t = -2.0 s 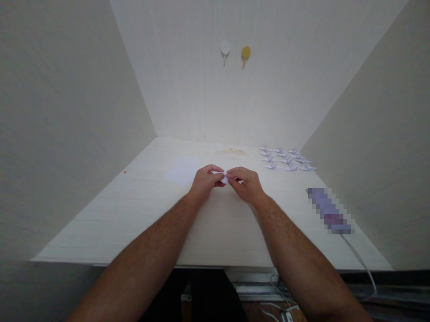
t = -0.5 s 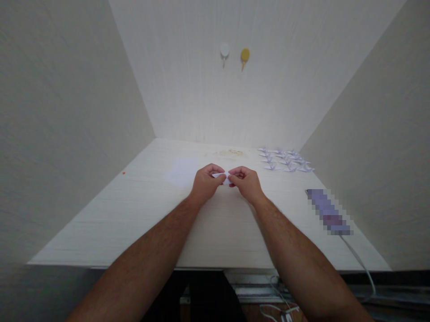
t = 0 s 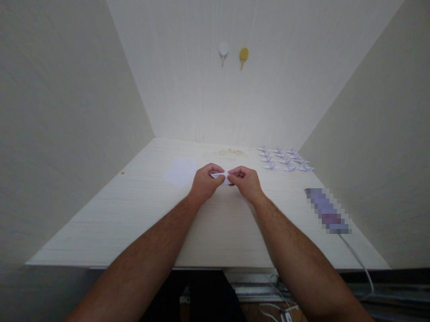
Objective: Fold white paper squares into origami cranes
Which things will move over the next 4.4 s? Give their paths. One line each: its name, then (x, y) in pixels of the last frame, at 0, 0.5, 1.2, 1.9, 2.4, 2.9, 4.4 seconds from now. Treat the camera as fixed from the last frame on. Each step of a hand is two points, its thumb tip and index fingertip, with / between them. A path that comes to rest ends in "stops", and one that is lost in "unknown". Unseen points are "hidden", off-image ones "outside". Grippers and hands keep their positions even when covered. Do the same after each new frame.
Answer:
left hand: (225, 177)/(223, 173) (225, 177)/(223, 174) (224, 176)/(222, 171) (226, 178)/(222, 169) (221, 171)/(221, 168) (226, 176)/(226, 173) (227, 180)/(224, 182)

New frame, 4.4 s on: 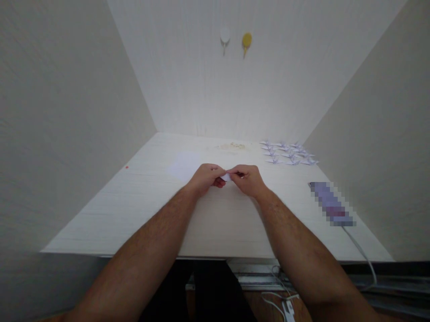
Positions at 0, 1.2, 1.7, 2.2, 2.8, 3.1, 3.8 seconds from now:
partly folded white paper crane: (226, 176) (228, 171) (227, 172) (229, 174) (227, 176) (225, 163) (227, 168)
left hand: (228, 173)/(226, 175) (229, 171)/(226, 171) (227, 170)/(225, 172) (227, 173)/(226, 175) (226, 174)/(225, 176) (220, 162)/(219, 164) (229, 173)/(227, 173)
right hand: (232, 174)/(226, 174) (231, 169)/(231, 170) (231, 170)/(230, 172) (232, 171)/(231, 174) (230, 173)/(231, 176) (228, 168)/(232, 162) (231, 169)/(232, 168)

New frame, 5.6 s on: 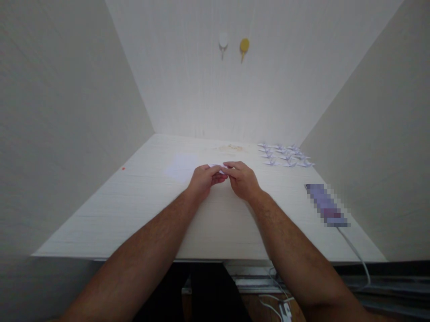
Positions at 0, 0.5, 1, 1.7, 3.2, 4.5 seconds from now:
left hand: (224, 167)/(223, 169) (227, 170)/(224, 170) (225, 170)/(222, 173) (213, 157)/(220, 170) (229, 175)/(225, 176) (227, 169)/(224, 173)
right hand: (230, 173)/(220, 172) (228, 169)/(230, 172) (226, 172)/(227, 176) (227, 172)/(228, 174) (229, 174)/(230, 176) (232, 175)/(224, 174)

